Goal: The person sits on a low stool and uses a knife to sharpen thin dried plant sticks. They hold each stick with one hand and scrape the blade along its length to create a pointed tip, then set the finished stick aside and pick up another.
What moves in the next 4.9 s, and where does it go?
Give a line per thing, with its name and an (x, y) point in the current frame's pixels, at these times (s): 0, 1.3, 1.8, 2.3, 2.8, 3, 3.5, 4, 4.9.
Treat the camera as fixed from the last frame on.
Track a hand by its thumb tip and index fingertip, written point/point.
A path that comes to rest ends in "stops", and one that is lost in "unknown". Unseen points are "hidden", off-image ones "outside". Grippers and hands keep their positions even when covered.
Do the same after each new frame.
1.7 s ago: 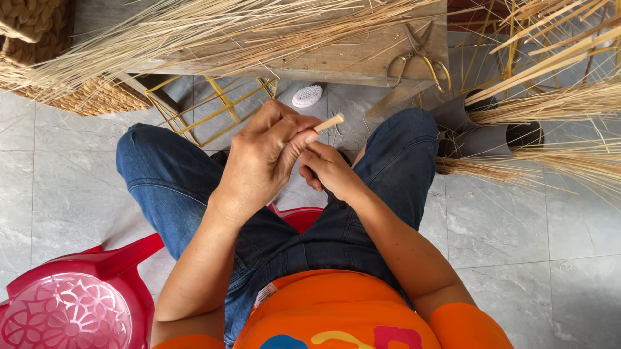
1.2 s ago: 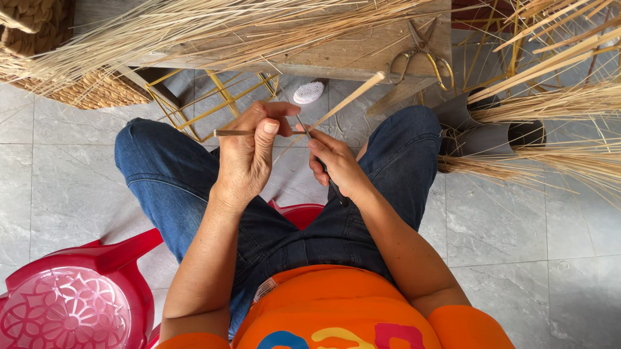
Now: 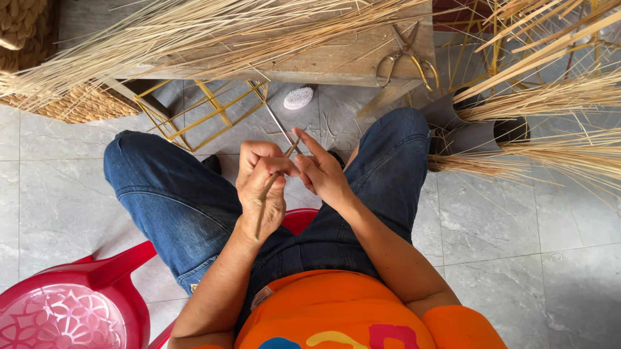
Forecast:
black-handled knife: (299, 152) (316, 190) (350, 161) (381, 164) (393, 62) (396, 31) (314, 156) (318, 161) (327, 158)
long thin bamboo strip: (272, 181) (155, 136) (285, 143) (300, 148) (250, 138) (274, 145) (302, 148) (309, 153) (313, 150)
flat split bamboo strip: hidden (153, 177) (271, 169) (342, 178) (566, 36) hidden hidden hidden hidden
left hand: (282, 177)/(291, 169) (168, 133)/(170, 112) (297, 145)/(304, 133) (309, 151)/(311, 142) (249, 129)/(246, 121) (277, 137)/(271, 127) (312, 160)/(305, 132) (316, 165)/(311, 139) (321, 166)/(317, 149)
right hand: (296, 160)/(295, 132) (316, 194)/(306, 171) (336, 178)/(323, 156) (342, 181)/(338, 174) (514, 51)/(516, 44) (388, 40)/(406, 6) (326, 165)/(307, 123) (328, 175)/(309, 139) (336, 167)/(319, 142)

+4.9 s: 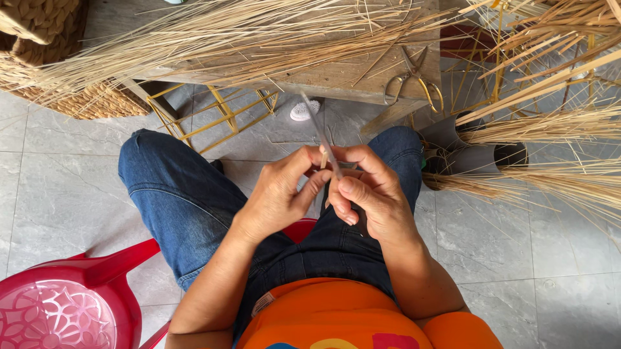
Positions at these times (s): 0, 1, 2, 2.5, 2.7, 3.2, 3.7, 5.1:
black-handled knife: (337, 169) (332, 157) (320, 156) (336, 170) (336, 167) (330, 161) (331, 159) (314, 162)
long thin bamboo strip: (323, 160) (322, 148) (308, 148) (322, 163) (323, 160) (318, 152) (322, 154) (314, 159)
left hand: (330, 176)/(327, 160) (322, 157)/(321, 148) (311, 160)/(309, 151) (324, 169)/(322, 165) (324, 166)/(321, 160) (319, 156)/(315, 155) (321, 159)/(318, 158) (315, 166)/(314, 159)
right hand: (345, 178)/(329, 153) (338, 166)/(326, 149) (326, 162)/(315, 149) (349, 175)/(333, 169) (347, 172)/(334, 168) (331, 168)/(325, 155) (341, 165)/(328, 156) (324, 166)/(310, 155)

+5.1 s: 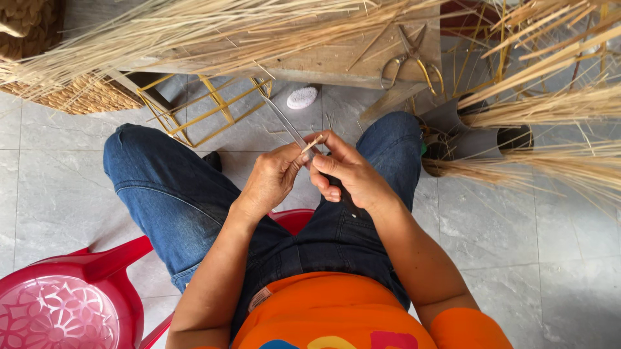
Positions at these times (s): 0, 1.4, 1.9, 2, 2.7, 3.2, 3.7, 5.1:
black-handled knife: (308, 151) (262, 216) (230, 289) (230, 232) (321, 127) (291, 170) (300, 171) (311, 154)
long thin bamboo strip: (309, 148) (236, 225) (250, 238) (218, 226) (300, 130) (303, 116) (304, 106) (304, 81)
left hand: (309, 155)/(309, 148) outside/(179, 340) (133, 318)/(149, 279) (136, 280)/(141, 243) (253, 224)/(261, 199) (269, 194)/(275, 199) (269, 189)/(271, 199) (286, 172)/(295, 169)
right hand: (318, 156)/(304, 145) (267, 230)/(254, 198) (254, 299)/(214, 268) (260, 255)/(231, 216) (319, 144)/(314, 111) (293, 185)/(298, 161) (303, 146)/(309, 118) (295, 150)/(293, 156)

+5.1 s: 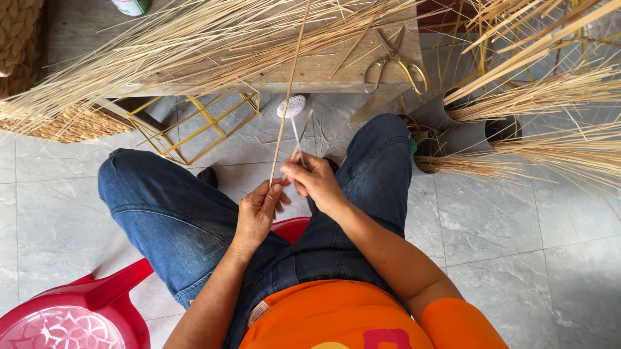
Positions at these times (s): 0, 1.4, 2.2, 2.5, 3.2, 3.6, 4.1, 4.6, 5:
black-handled knife: (303, 163) (302, 182) (341, 179) (352, 179) (329, 207) (329, 206) (328, 204) (300, 186) (300, 182)
long thin bamboo strip: (289, 92) (222, 170) (301, 177) (309, 170) (311, 182) (310, 178) (309, 178) (287, 164) (287, 156)
left hand: (280, 183)/(289, 179) (252, 180)/(261, 166) (320, 186)/(319, 173) (311, 181)/(312, 162) (316, 185)/(314, 168) (313, 184)/(312, 170) (308, 181)/(309, 174) (290, 167)/(291, 160) (290, 164)/(290, 155)
right hand: (287, 160)/(286, 166) (292, 192)/(291, 192) (325, 183)/(332, 176) (357, 189)/(326, 159) (343, 214)/(318, 169) (339, 217)/(319, 173) (340, 212)/(317, 180) (307, 199)/(297, 165) (305, 186)/(292, 161)

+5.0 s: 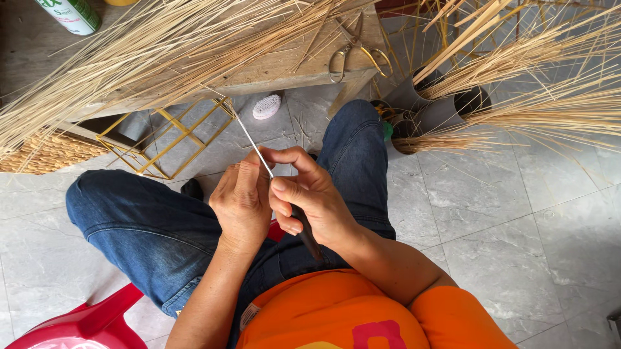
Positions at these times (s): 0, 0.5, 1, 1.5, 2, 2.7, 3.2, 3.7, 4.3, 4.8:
black-handled knife: (275, 179) (279, 183) (291, 171) (295, 169) (290, 169) (294, 172) (289, 176) (290, 168) (289, 175) (259, 205)
long thin bamboo strip: (260, 155) (260, 164) (275, 151) (275, 154) (273, 153) (274, 160) (270, 165) (273, 160) (273, 162) (234, 213)
left hand: (264, 163)/(262, 154) (265, 164)/(263, 162) (275, 157)/(273, 148) (281, 161)/(279, 153) (278, 161)/(276, 154) (280, 164)/(276, 159) (276, 166)/(274, 164) (278, 170)/(276, 158) (253, 177)/(233, 155) (231, 237)/(224, 232)
right hand: (280, 182)/(264, 160) (283, 186)/(267, 163) (298, 167)/(283, 152) (305, 164)/(289, 155) (294, 166)/(280, 154) (304, 165)/(288, 158) (297, 171)/(279, 163) (299, 166)/(280, 160) (286, 174)/(269, 159) (257, 213)/(242, 192)

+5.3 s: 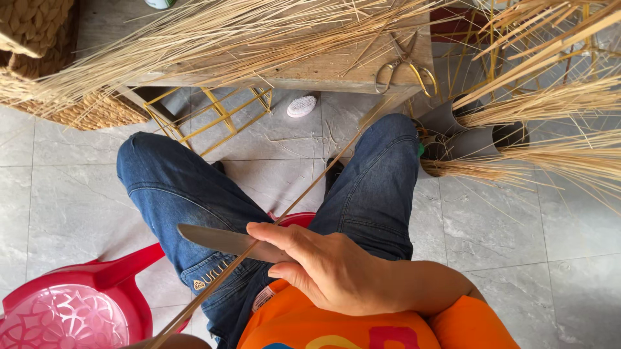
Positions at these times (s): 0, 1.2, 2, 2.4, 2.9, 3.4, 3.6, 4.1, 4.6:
black-handled knife: (277, 253) (325, 140) (376, 88) (345, 148) (336, 154) (337, 161) (334, 162) (344, 154) (340, 136)
long thin bamboo strip: (262, 240) (306, 123) (308, 126) (318, 106) (329, 137) (339, 134) (339, 131) (352, 130) (351, 107)
slender split bamboo strip: hidden hidden hidden (299, 107) (276, 111) (292, 86) (307, 56) hidden hidden
left hand: (94, 286)/(72, 271) (261, 194)/(262, 198) (256, 198)/(259, 202) (256, 201)/(266, 201) (252, 190)/(259, 183) (281, 95)/(285, 84) (302, 65)/(306, 47) (326, 164)/(333, 151) (295, 162)/(296, 144)
right hand: (278, 270)/(263, 223) (312, 148)/(334, 97) (372, 99)/(406, 62) (340, 142)/(330, 129) (324, 142)/(317, 149) (320, 154)/(315, 155) (318, 153)/(312, 154) (333, 147)/(327, 147) (329, 128)/(327, 126)

